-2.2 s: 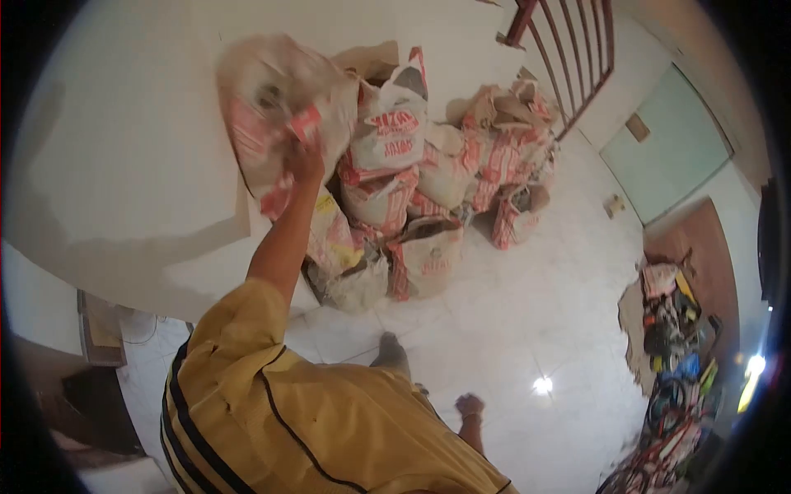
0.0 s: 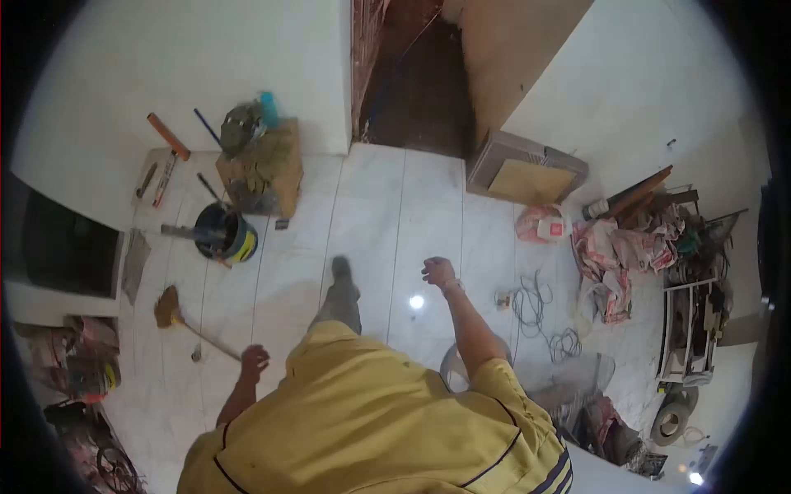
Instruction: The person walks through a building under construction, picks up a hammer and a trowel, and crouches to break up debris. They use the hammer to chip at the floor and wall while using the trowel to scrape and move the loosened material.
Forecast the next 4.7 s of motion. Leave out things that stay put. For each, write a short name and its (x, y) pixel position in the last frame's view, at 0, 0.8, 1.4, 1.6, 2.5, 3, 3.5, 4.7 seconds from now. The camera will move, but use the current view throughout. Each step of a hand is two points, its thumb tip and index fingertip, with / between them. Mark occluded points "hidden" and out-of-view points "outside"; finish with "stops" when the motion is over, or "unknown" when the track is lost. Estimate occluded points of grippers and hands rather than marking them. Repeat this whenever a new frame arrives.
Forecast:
blue-handled trowel: hidden hidden hidden (453, 39) (453, 39) (453, 39) (455, 40) outside
left hand: (260, 350)/(262, 350) (365, 85)/(368, 96) (396, 82)/(395, 87) (411, 47)/(412, 49) (423, 22)/(422, 27) outside outside outside
right hand: (425, 268)/(423, 269) (469, 227)/(467, 231) (511, 1)/(507, 1) outside (463, 14)/(463, 16) (462, 19)/(462, 20) (455, 38)/(454, 37) outside

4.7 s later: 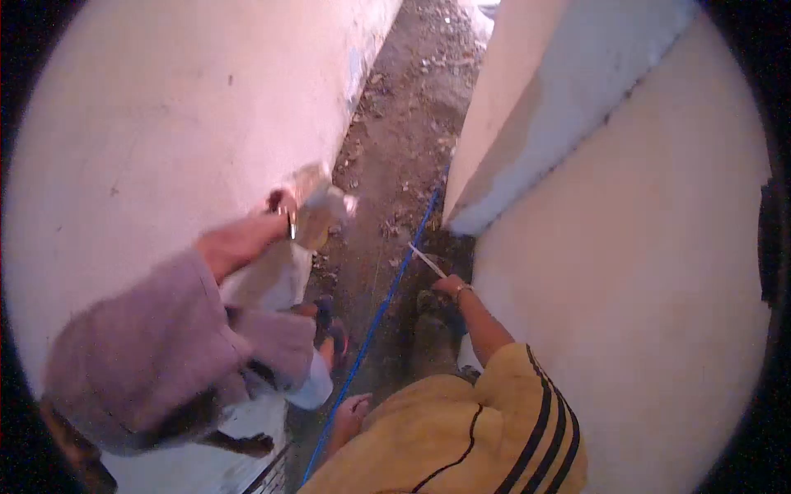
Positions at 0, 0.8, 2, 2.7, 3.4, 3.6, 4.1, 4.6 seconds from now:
blue-handled trowel: (438, 272) (371, 159) (459, 20) (443, 66) (467, 9) (456, 9) (449, 2) (446, 50)
dark metal claw hammer: hidden (363, 172) (365, 59) outside outside (431, 5) outside (471, 25)
left hand: (366, 403)/(368, 398) (383, 146)/(374, 149) (387, 8)/(385, 13) outside outside outside outside (478, 15)/(478, 16)
right hand: (432, 287)/(438, 287) (362, 157)/(369, 166) (456, 10)/(456, 14) (429, 57)/(426, 60) (458, 0)/(460, 6) outside/(450, 4) outside (449, 41)/(443, 44)

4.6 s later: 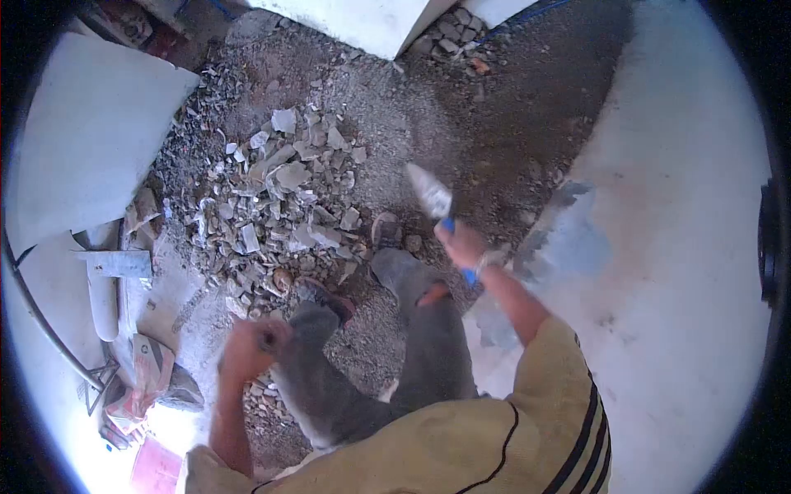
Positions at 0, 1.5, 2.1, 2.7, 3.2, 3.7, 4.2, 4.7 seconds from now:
blue-handled trowel: (442, 216) (463, 124) (460, 167) (390, 127) (370, 121) (459, 151) (417, 185) (413, 165)
dark metal claw hammer: (267, 343) (321, 175) (315, 182) (261, 180) (276, 174) (270, 180) (282, 179) (280, 175)
left hand: (276, 341)/(277, 337) (325, 159)/(327, 155) (322, 167)/(325, 162) (251, 161)/(252, 155) (276, 155)/(276, 148) (257, 165)/(259, 158) (273, 162)/(275, 154) (286, 160)/(287, 153)
right hand: (435, 235)/(447, 236) (456, 127)/(462, 137) (451, 171)/(455, 182) (396, 122)/(390, 137) (370, 116)/(370, 130) (447, 161)/(450, 163) (424, 206)/(427, 197) (421, 183)/(422, 175)

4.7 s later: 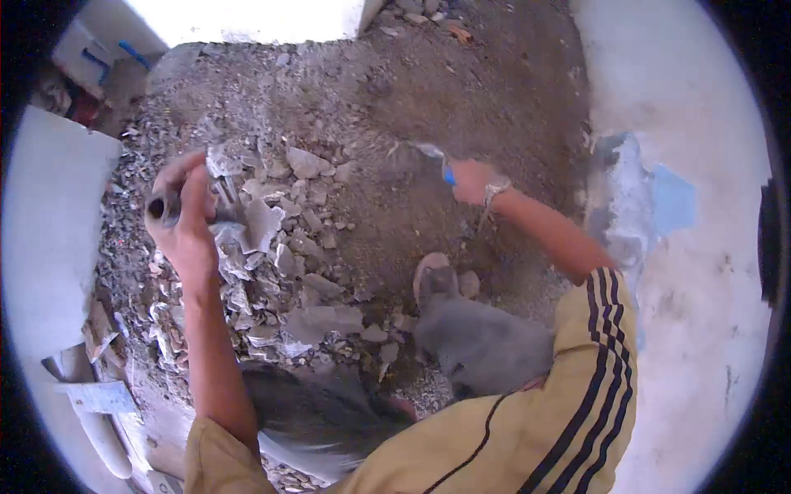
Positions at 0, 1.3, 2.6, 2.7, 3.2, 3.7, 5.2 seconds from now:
blue-handled trowel: (439, 162) (489, 185) (471, 27) (465, 15) (432, 50) (440, 37) (456, 27)
dark metal claw hammer: (195, 212) (208, 185) (276, 217) (293, 200) (375, 190) (363, 157) (401, 131)
left hand: (200, 171)/(202, 157) (171, 131)/(178, 129) (239, 213)/(247, 218) (255, 190)/(265, 202) (358, 175)/(359, 185) (377, 158)/(363, 153) (392, 118)/(377, 127)
right hand: (460, 186)/(457, 174) (507, 200)/(501, 188) (481, 39)/(483, 38) (474, 29)/(479, 30) (447, 57)/(445, 56) (446, 51)/(448, 47) (470, 33)/(467, 27)

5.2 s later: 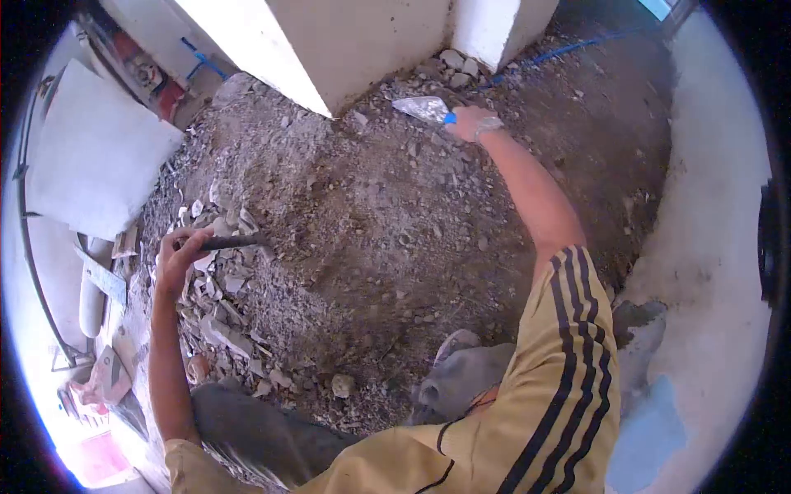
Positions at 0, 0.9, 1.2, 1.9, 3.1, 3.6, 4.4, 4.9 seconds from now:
blue-handled trowel: (439, 115) (438, 79) (436, 88) (440, 107) (456, 99) (487, 131) (492, 115) (397, 113)
dark metal claw hammer: (222, 243) (224, 259) (226, 252) (229, 250) (224, 259) (225, 256) (221, 255) (217, 260)
left hand: (200, 236)/(205, 237) (207, 258)/(215, 252) (211, 250)/(216, 244) (217, 245)/(217, 241) (204, 257)/(209, 257) (210, 245)/(212, 245) (205, 250)/(208, 247) (203, 253)/(205, 250)
right hand: (451, 125)/(460, 116) (447, 93)/(452, 89) (458, 97)/(464, 94) (454, 132)/(455, 125) (470, 114)/(480, 114) (479, 137)/(477, 143) (496, 122)/(495, 138) (423, 135)/(429, 121)

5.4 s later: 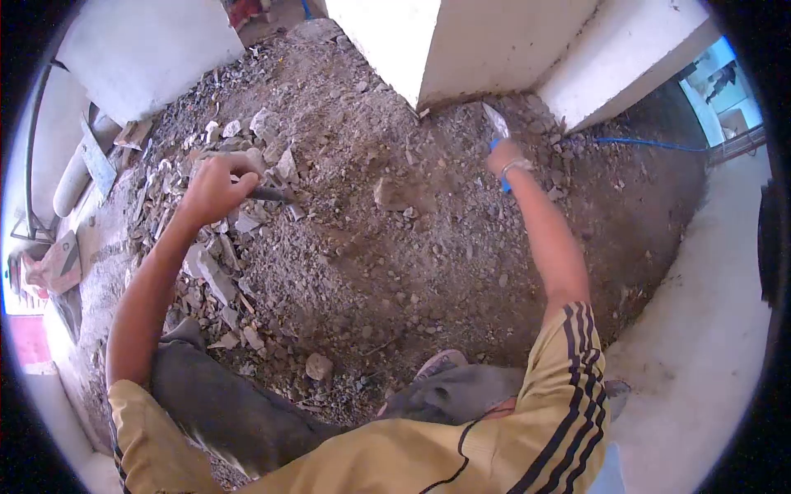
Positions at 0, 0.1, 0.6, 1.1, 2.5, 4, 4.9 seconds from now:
blue-handled trowel: (498, 133) (494, 138) (477, 146) (482, 150) (491, 144) (480, 152) (390, 151)
dark metal claw hammer: (262, 193) (259, 194) (256, 192) (261, 192) (275, 184) (250, 203) (226, 275)
left hand: (250, 178)/(250, 176) (249, 178)/(248, 176) (247, 180)/(248, 177) (248, 178)/(250, 178) (264, 165)/(263, 165) (232, 209)/(240, 200) (210, 270)/(219, 267)
right hand: (492, 158)/(498, 152) (486, 162)/(494, 154) (482, 176)/(492, 165) (487, 181)/(497, 171) (487, 161)/(501, 157) (471, 175)/(487, 174) (383, 169)/(393, 174)

